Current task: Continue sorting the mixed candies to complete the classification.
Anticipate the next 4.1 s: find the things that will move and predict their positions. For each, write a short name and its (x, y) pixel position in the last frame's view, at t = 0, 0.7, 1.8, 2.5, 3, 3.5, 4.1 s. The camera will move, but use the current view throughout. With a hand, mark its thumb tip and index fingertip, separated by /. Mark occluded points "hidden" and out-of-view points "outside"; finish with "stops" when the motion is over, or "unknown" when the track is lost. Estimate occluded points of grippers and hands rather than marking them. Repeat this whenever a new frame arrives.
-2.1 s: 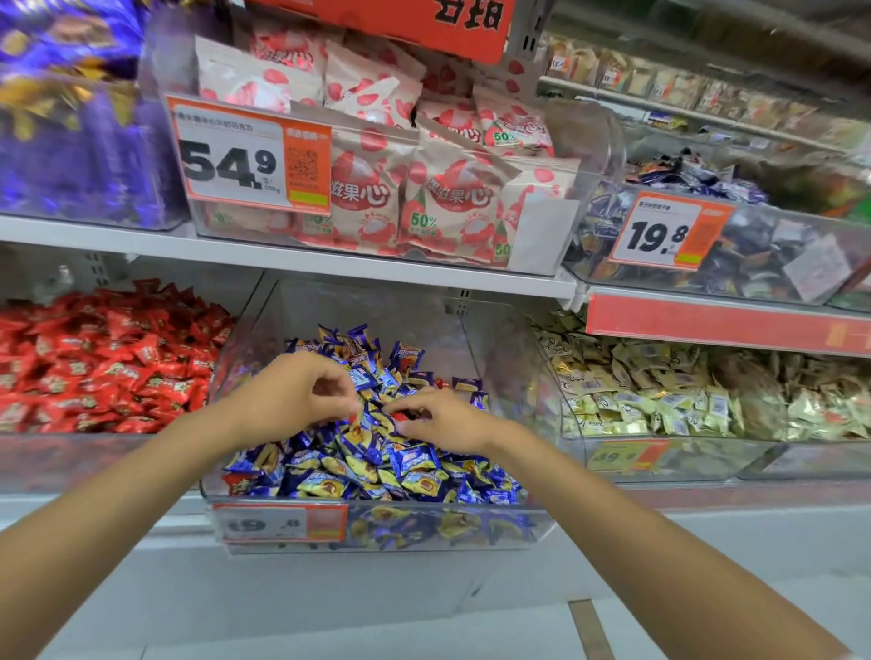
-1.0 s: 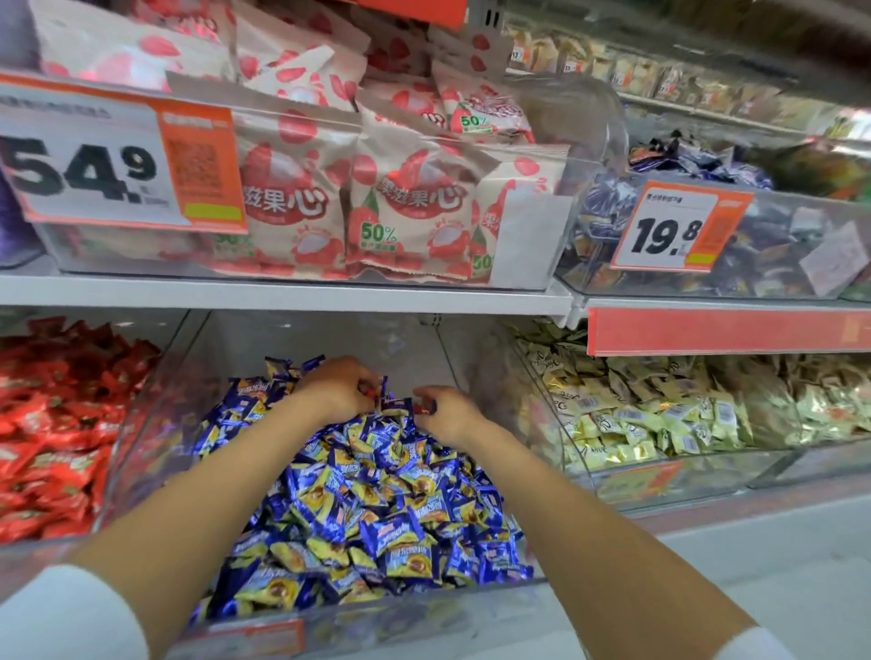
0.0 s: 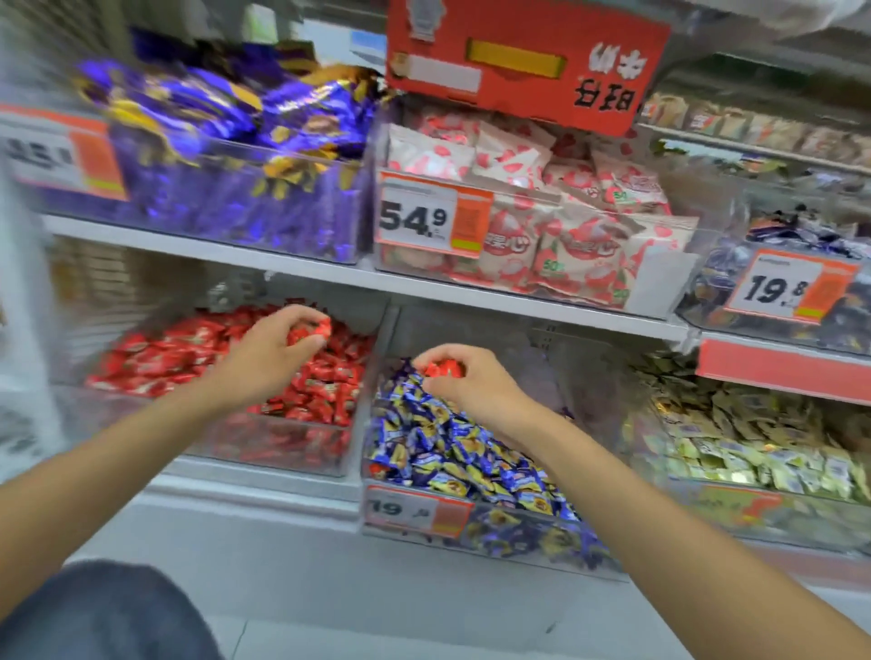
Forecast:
red-wrapped candy: hidden hidden (458, 450) (458, 450) (458, 450) (469, 448) (452, 425)
left hand: (321, 340)/(330, 323) (396, 380)/(396, 347) (387, 377)/(398, 344) (392, 378)/(401, 346) (491, 429)/(493, 413) (467, 440)/(469, 418) (450, 406)/(471, 405)
right hand: (423, 387)/(415, 373) (390, 482)/(383, 458) (466, 437)/(460, 410) (530, 498)/(514, 505) (549, 397)/(542, 385) (554, 387)/(541, 376) (523, 438)/(524, 439)

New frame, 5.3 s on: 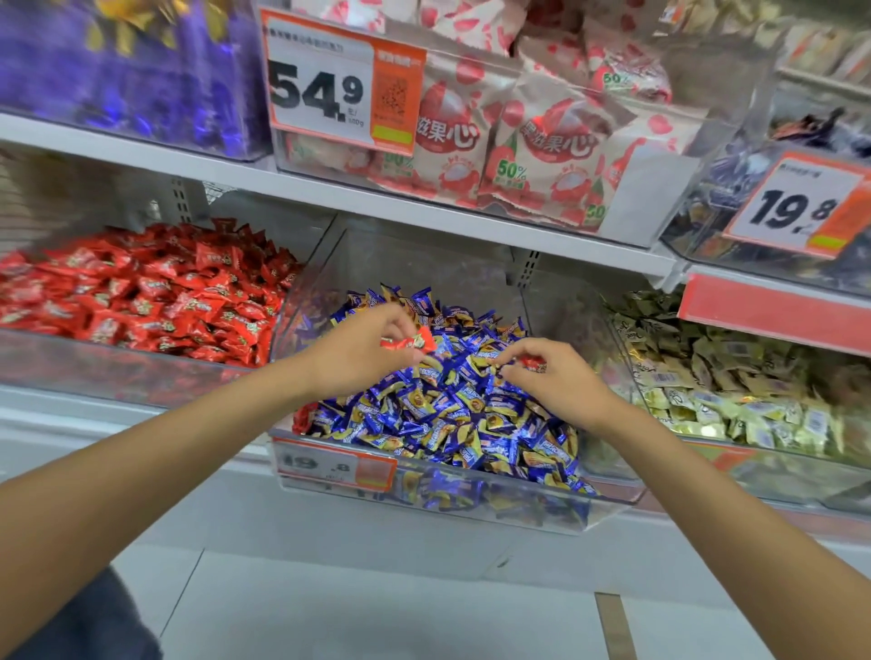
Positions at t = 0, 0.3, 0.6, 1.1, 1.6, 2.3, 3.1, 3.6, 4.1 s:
red-wrapped candy: (412, 342) (312, 272) (261, 278) (147, 234) hidden hidden hidden hidden hidden
red-wrapped candy: (531, 362) (431, 359) hidden hidden hidden hidden hidden hidden hidden
red-wrapped candy: (302, 419) (302, 419) (304, 414) (286, 262) hidden hidden hidden hidden hidden
left hand: (427, 350)/(419, 341) (336, 279)/(337, 268) (277, 284)/(280, 283) (166, 238)/(154, 219) (313, 292)/(309, 247) (309, 309)/(326, 262) (305, 309)/(321, 262) (310, 307)/(326, 260) (310, 308)/(330, 264)
right hand: (499, 367)/(493, 367) (398, 379)/(394, 364) (290, 429)/(300, 413) (263, 264)/(244, 263) (383, 322)/(384, 291) (417, 390)/(417, 356) (339, 409)/(336, 355) (476, 345)/(500, 309) (367, 369)/(387, 318)

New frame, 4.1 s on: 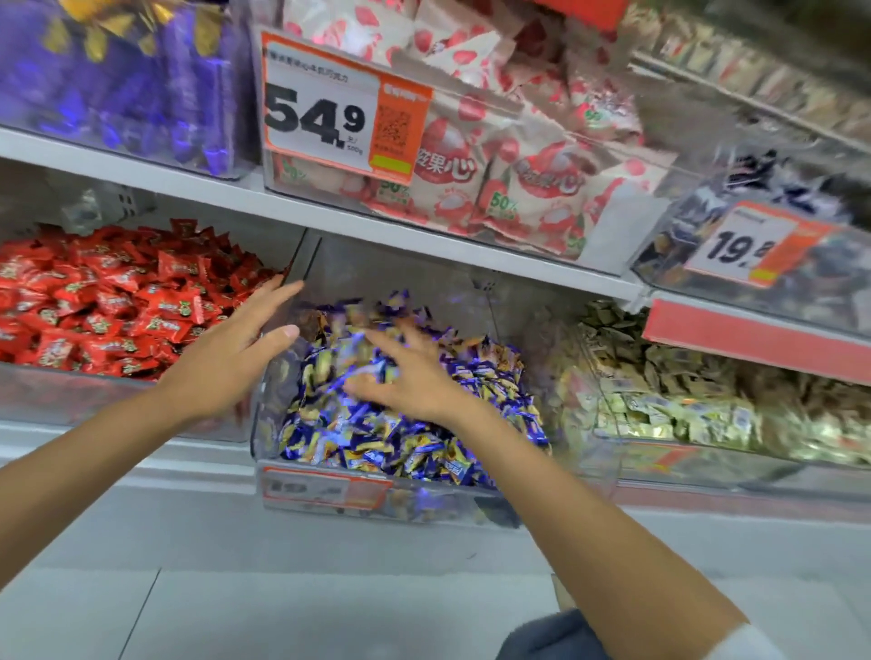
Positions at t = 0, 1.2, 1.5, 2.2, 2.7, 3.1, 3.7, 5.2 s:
clear plastic bin of blue-wrapped candies: (408, 401) (408, 401) (408, 401) (408, 401) (408, 401) (408, 401) (408, 401) (421, 374)
red-wrapped candy: hidden (418, 350) (427, 369) hidden hidden hidden hidden hidden
left hand: (292, 331)/(308, 281) (294, 332)/(301, 282) (283, 349)/(291, 296) (273, 384)/(264, 315) (301, 361)/(299, 293) (302, 360)/(307, 299) (299, 361)/(306, 301) (384, 432)/(380, 376)
right hand: (346, 386)/(362, 332) (419, 351)/(419, 344) (426, 381)/(418, 337) (320, 325)/(336, 282) (340, 410)/(348, 348) (476, 354)/(483, 339) (376, 458)/(377, 473) (493, 446)/(502, 408)

